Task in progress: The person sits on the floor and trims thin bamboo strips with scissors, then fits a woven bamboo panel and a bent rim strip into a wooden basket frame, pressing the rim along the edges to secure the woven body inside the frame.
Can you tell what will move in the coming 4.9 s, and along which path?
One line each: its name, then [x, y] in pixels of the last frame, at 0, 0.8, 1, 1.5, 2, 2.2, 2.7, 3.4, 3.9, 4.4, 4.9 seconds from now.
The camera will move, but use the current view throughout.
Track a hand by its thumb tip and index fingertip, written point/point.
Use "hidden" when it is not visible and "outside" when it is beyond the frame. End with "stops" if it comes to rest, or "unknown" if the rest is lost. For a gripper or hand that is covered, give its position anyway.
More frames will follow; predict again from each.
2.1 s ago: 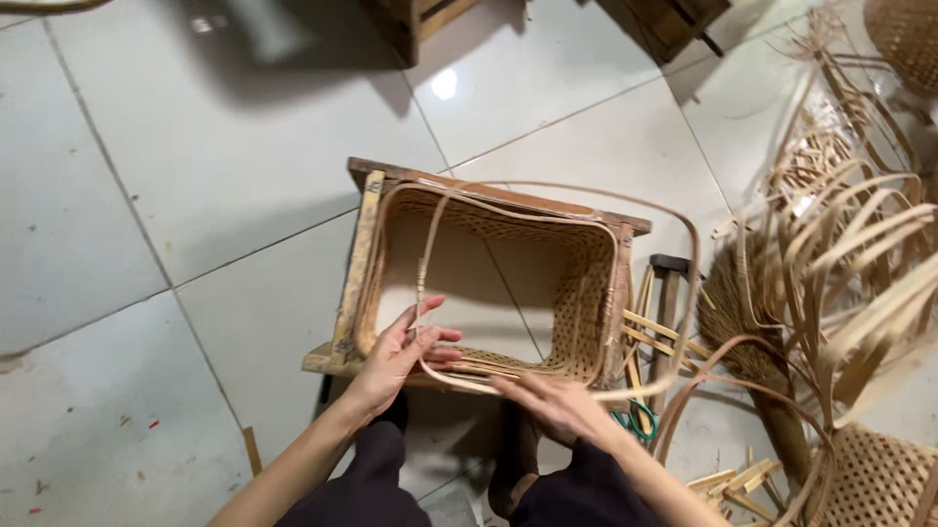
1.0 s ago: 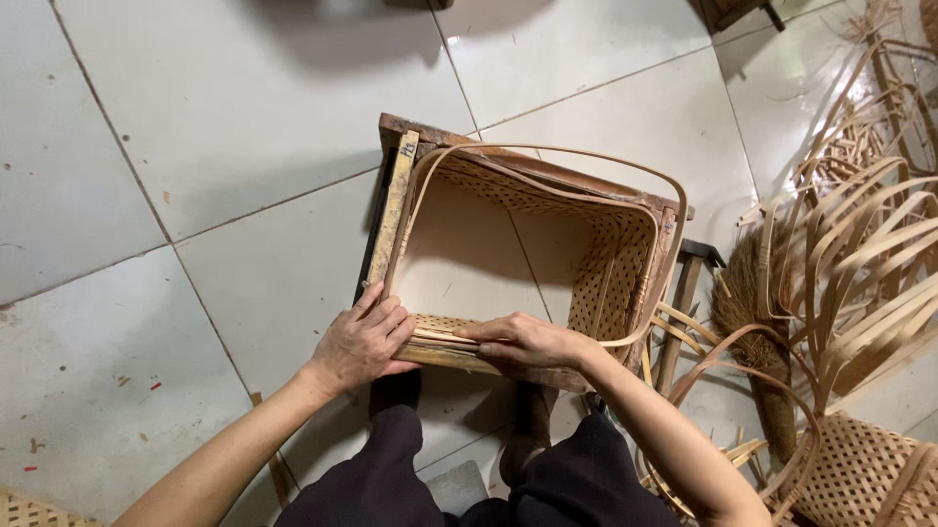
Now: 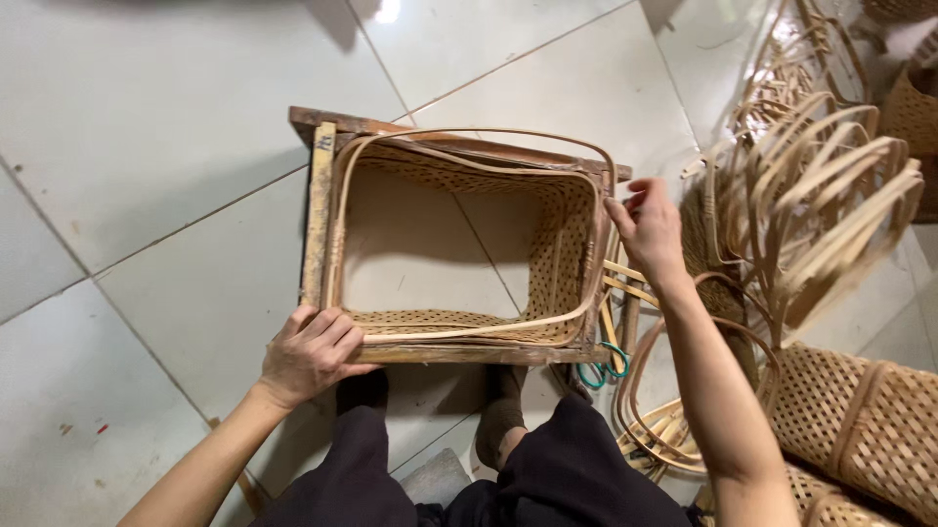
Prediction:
bent bamboo rim loop: [472, 234] [456, 232] [452, 234] [451, 234] [442, 237] [441, 235] [453, 218] [469, 211] [475, 216] [474, 228] [481, 236]
left hand: [379, 367]/[350, 334] [372, 371]/[343, 345] [373, 375]/[339, 349] [365, 371]/[333, 346] [358, 370]/[323, 343] [363, 366]/[331, 333] [370, 355]/[336, 323] [390, 341]/[360, 308] [398, 339]/[371, 310] [396, 346]/[373, 314] [397, 358]/[367, 328]
right hand: [603, 202]/[614, 201] [586, 199]/[600, 205] [588, 209]/[599, 215] [557, 359]/[554, 314] [552, 356]/[545, 333] [553, 350]/[545, 329] [547, 348]/[543, 324] [551, 335]/[554, 308] [557, 342]/[556, 315] [571, 374]/[564, 342] [349, 242]/[362, 237]

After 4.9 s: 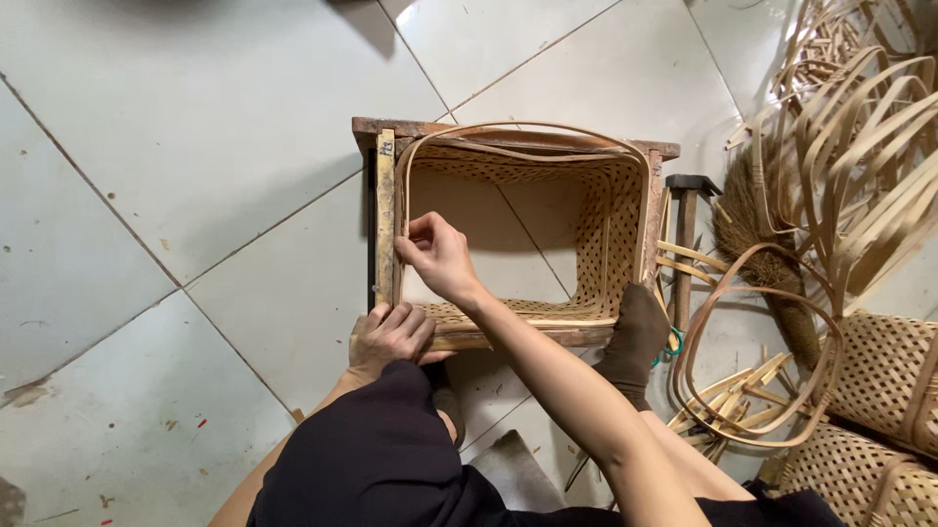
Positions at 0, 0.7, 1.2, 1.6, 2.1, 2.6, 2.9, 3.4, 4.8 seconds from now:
bent bamboo rim loop: [525, 224] [521, 231] [514, 245] [518, 248] [525, 247] [529, 242] [529, 243] [532, 244] [510, 244]
left hand: [453, 346]/[422, 320] [444, 354]/[418, 332] [437, 352]/[409, 329] [391, 202]/[368, 193] [394, 201]/[361, 192] [402, 198]/[366, 189] [527, 186]/[559, 146] [540, 194]/[543, 192] [530, 180]/[535, 181]
right hand: [399, 240]/[410, 233] [433, 205]/[442, 183] [512, 159]/[513, 156] [524, 185]/[519, 177] [523, 198]/[526, 194] [528, 197]/[531, 193] [535, 204]/[538, 188] [390, 249]/[405, 217] [613, 227]/[637, 215]

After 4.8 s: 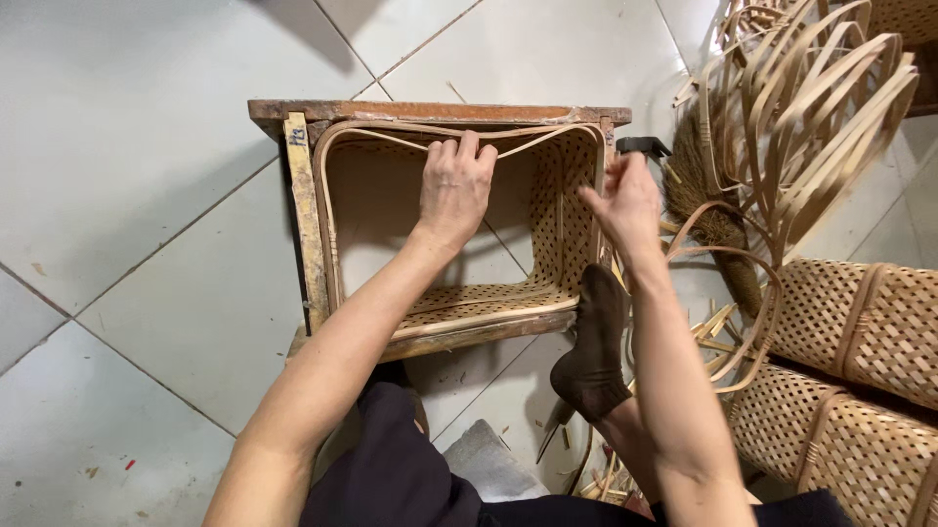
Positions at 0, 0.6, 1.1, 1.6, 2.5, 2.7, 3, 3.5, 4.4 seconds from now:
bent bamboo rim loop: [463, 227] [454, 222] [440, 220] [426, 216] [445, 213] [451, 217] [448, 238] [442, 241] [464, 249]
left hand: [478, 156]/[483, 157] [493, 123]/[491, 131] [475, 183]/[468, 186] [465, 163]/[460, 168] [479, 157]/[470, 163] [479, 160]/[468, 168] [469, 181]/[457, 181] [458, 185]/[451, 175] [500, 190]/[460, 121]
right hand: [568, 198]/[591, 183] [590, 211]/[609, 193] [584, 203]/[595, 186] [587, 174]/[593, 179] [592, 315]/[580, 285] [564, 309]/[559, 282] [564, 155]/[584, 115] [564, 161]/[571, 129] [443, 357]/[450, 342]

